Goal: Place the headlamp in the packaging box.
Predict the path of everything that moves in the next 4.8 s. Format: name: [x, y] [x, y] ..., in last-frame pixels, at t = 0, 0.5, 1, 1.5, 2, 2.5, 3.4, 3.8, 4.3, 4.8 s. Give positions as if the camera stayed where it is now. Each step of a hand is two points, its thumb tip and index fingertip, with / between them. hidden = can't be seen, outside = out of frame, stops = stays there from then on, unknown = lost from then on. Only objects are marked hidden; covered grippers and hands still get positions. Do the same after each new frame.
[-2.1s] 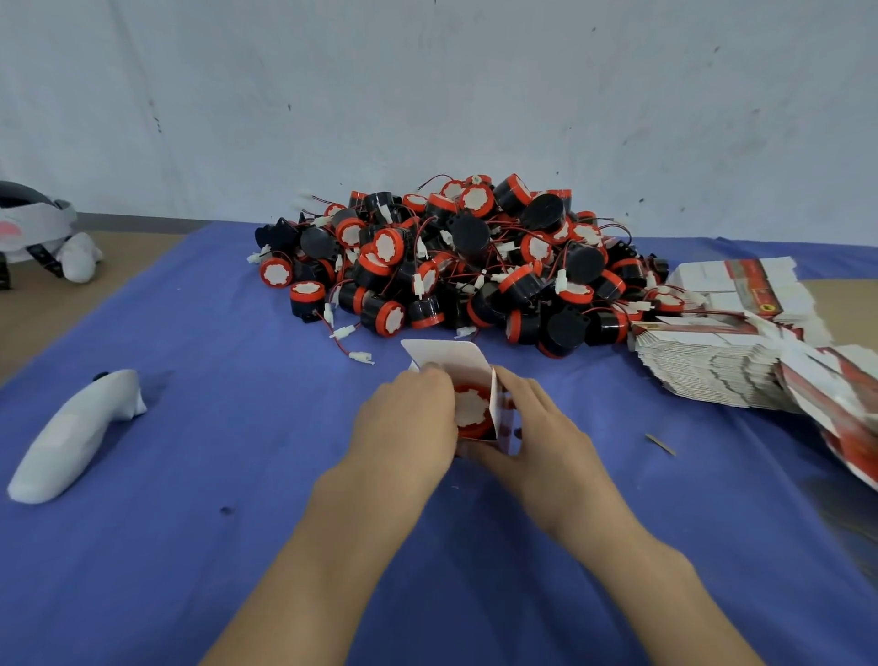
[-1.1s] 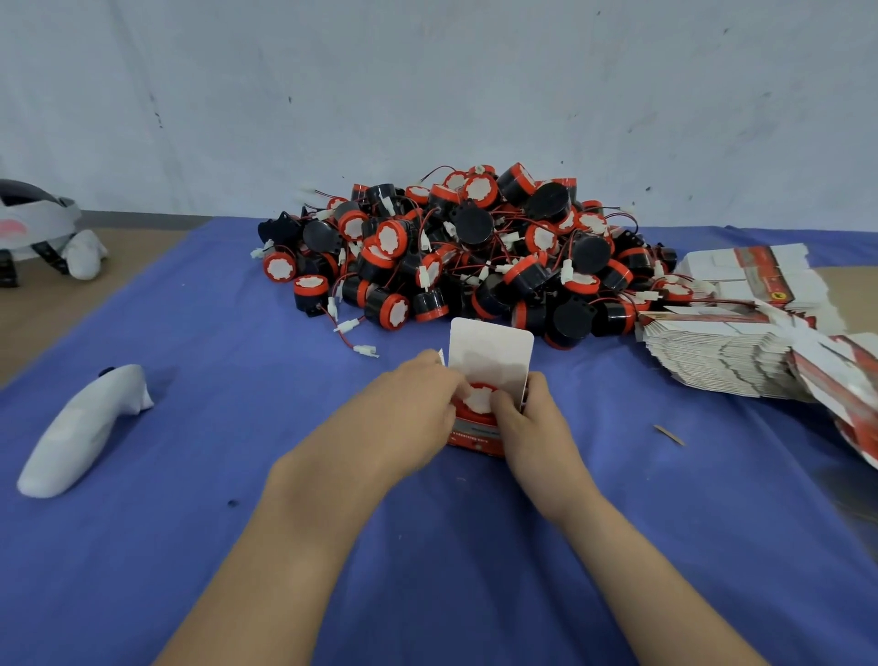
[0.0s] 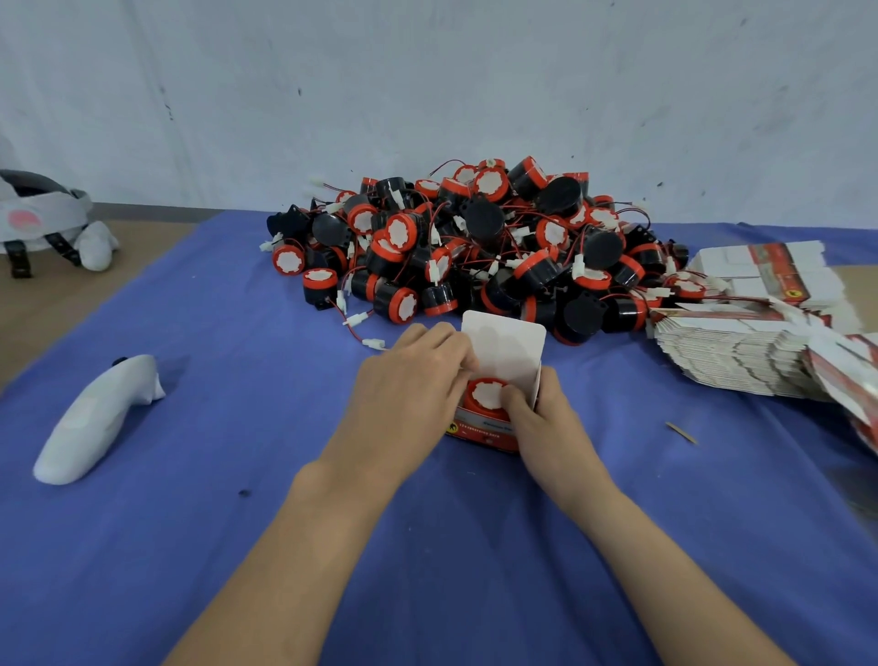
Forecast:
red and white packaging box: [494, 398] [494, 399] [492, 400] [493, 400] [489, 400] [493, 390] [490, 379] [498, 379] [488, 384] [504, 395]
left hand: [464, 369]/[463, 372] [463, 379]/[459, 378] [461, 380]/[435, 410] [478, 385]/[433, 429] [438, 364]/[449, 379] [434, 367]/[455, 379] [438, 361]/[459, 368] [455, 356]/[465, 359] [467, 356]/[471, 342] [468, 361]/[494, 356]
right hand: [509, 385]/[512, 398] [506, 386]/[512, 398] [505, 386]/[512, 396] [505, 386]/[512, 395] [502, 385]/[502, 380] [503, 383]/[498, 364] [538, 346]/[496, 332] [532, 361]/[505, 336] [504, 369]/[497, 349] [521, 368]/[505, 342]

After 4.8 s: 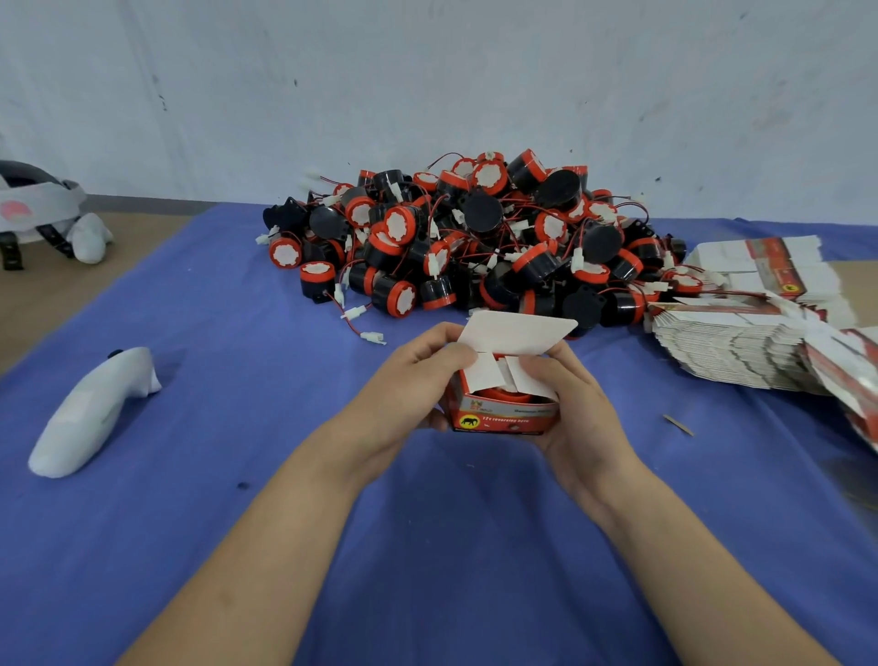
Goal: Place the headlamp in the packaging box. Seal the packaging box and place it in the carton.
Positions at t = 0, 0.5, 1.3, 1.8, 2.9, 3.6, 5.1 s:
red and white packaging box: [503, 387] [503, 395] [513, 367] [518, 361] [529, 364] [520, 368] [520, 380]
left hand: [468, 354]/[494, 349] [485, 369]/[502, 351] [482, 338]/[508, 330] [482, 314]/[519, 332] [532, 337]/[525, 335] [498, 343]/[515, 343] [498, 336]/[508, 337]
right hand: [521, 361]/[505, 335] [519, 361]/[503, 345] [559, 319]/[522, 326] [582, 315]/[507, 323] [554, 323]/[506, 327] [531, 347]/[515, 341] [534, 348]/[515, 334]

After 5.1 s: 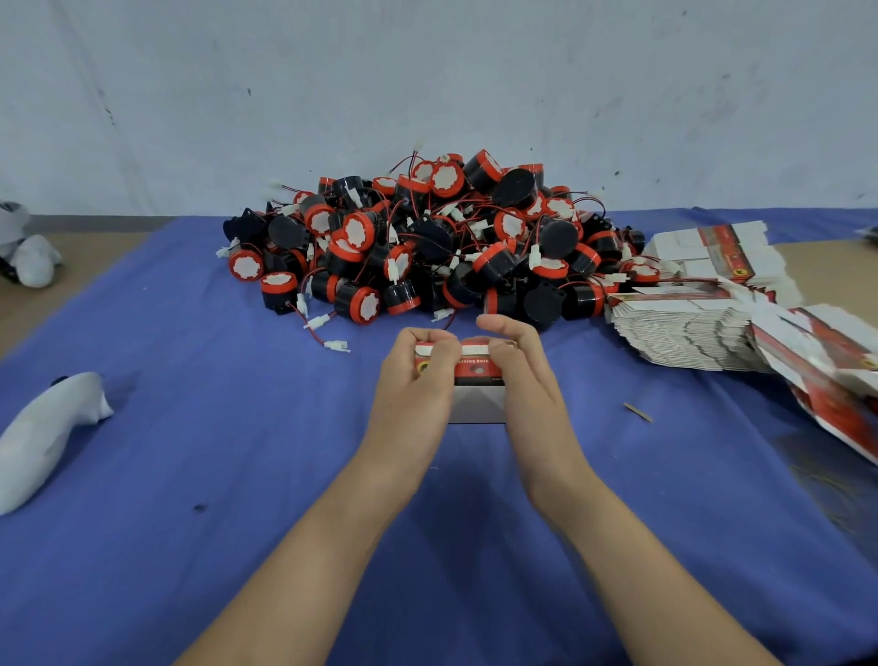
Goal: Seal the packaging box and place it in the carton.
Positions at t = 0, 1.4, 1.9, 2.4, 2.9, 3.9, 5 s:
left hand: [451, 337]/[461, 338] [462, 329]/[464, 320] [454, 306]/[470, 321] [449, 319]/[462, 319] [457, 319]/[474, 324] [462, 328]/[474, 322] [443, 333]/[464, 316]
right hand: [486, 347]/[467, 334] [483, 329]/[466, 309] [485, 336]/[476, 302] [496, 335]/[470, 321] [511, 331]/[477, 321] [500, 332]/[474, 342] [503, 326]/[474, 332]

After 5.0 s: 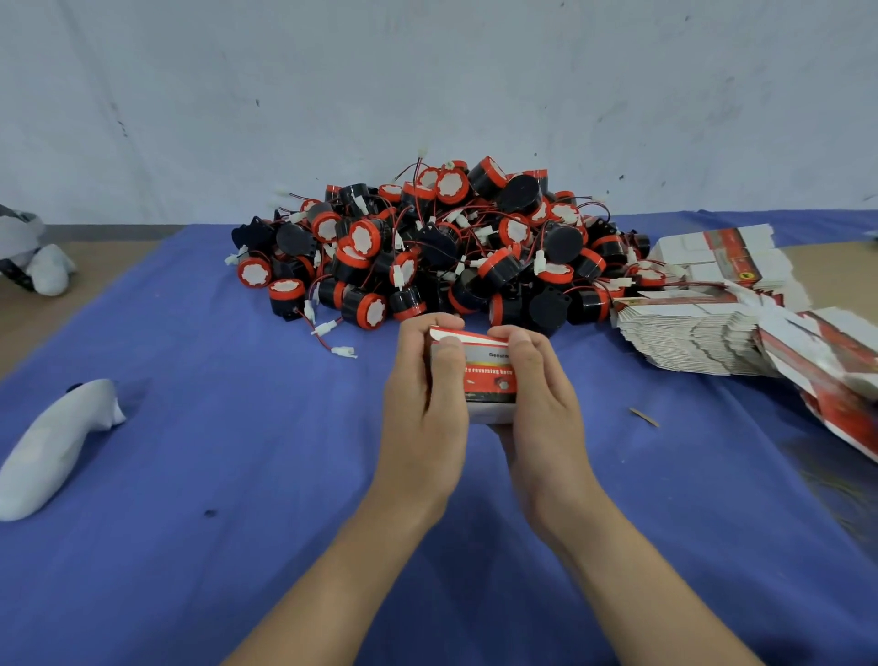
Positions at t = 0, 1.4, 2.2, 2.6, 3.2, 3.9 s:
red and white packaging box: [480, 375] [464, 379] [475, 377] [459, 386] [456, 387] [483, 375]
left hand: [450, 340]/[470, 323] [452, 332]/[470, 341] [430, 328]/[478, 329] [398, 322]/[463, 346] [386, 320]/[454, 352] [472, 338]/[478, 333]
right hand: [509, 333]/[481, 339] [477, 364]/[473, 337] [500, 354]/[484, 344] [485, 357]/[463, 357] [496, 351]/[464, 360] [517, 330]/[494, 352]

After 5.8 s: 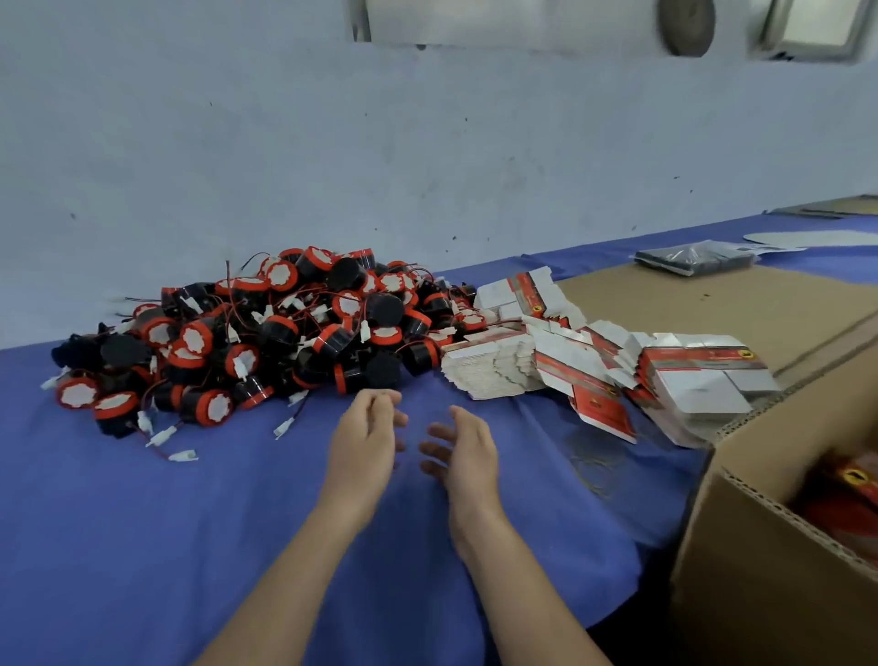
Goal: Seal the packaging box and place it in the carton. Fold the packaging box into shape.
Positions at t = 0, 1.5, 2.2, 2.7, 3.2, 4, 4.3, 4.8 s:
red and white packaging box: [487, 338] [481, 346] [359, 417] [314, 429] [341, 424] [339, 426] [314, 426] [327, 440]
left hand: [383, 400]/[406, 403] [351, 430]/[370, 428] [335, 421]/[340, 403] [267, 440]/[280, 405] [320, 456]/[307, 406] [320, 458]/[304, 396] [312, 439]/[286, 378] [298, 434]/[279, 376]
right hand: [451, 413]/[441, 405] [453, 364]/[457, 357] [363, 400]/[354, 355] [289, 397]/[379, 332] [313, 405]/[385, 331] [314, 409]/[399, 326] [314, 423]/[353, 350] [341, 388]/[334, 351]

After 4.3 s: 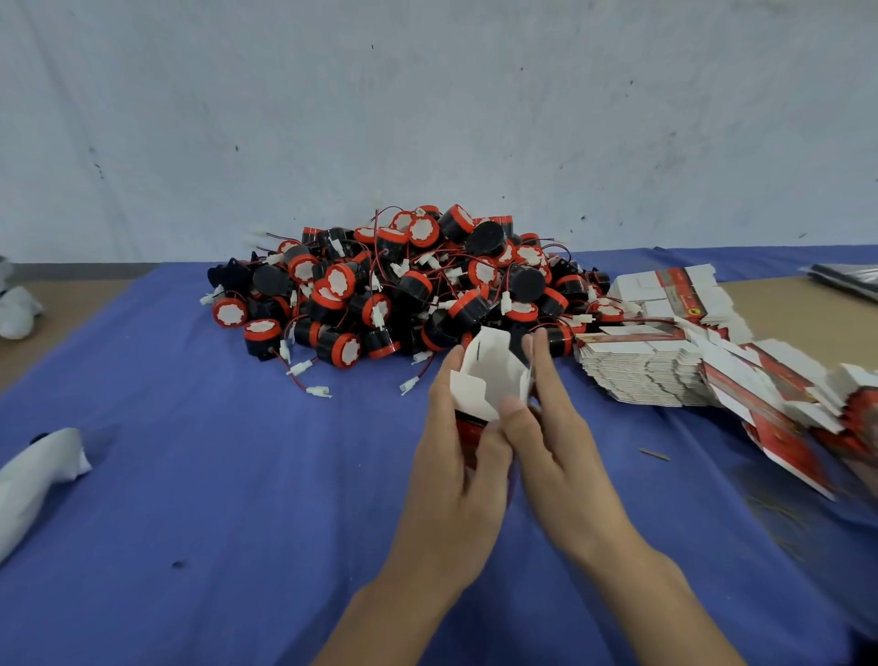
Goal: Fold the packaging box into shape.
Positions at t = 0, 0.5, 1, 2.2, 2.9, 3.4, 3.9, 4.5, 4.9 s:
red and white packaging box: [490, 398] [505, 416] [466, 428] [480, 444] [475, 447] [463, 448] [460, 461] [469, 446] [484, 440]
left hand: [499, 413]/[475, 341] [496, 407]/[459, 337] [470, 397]/[460, 354] [474, 406]/[470, 374] [452, 395]/[477, 369] [435, 391]/[470, 376] [456, 430]/[453, 421] [429, 378]/[470, 372] [458, 398]/[480, 372]
right hand: [506, 397]/[542, 323] [551, 365]/[524, 320] [486, 402]/[465, 347] [500, 410]/[476, 415] [498, 420]/[487, 387] [479, 425]/[457, 370] [468, 450]/[450, 401] [476, 435]/[461, 400] [487, 434]/[476, 399]

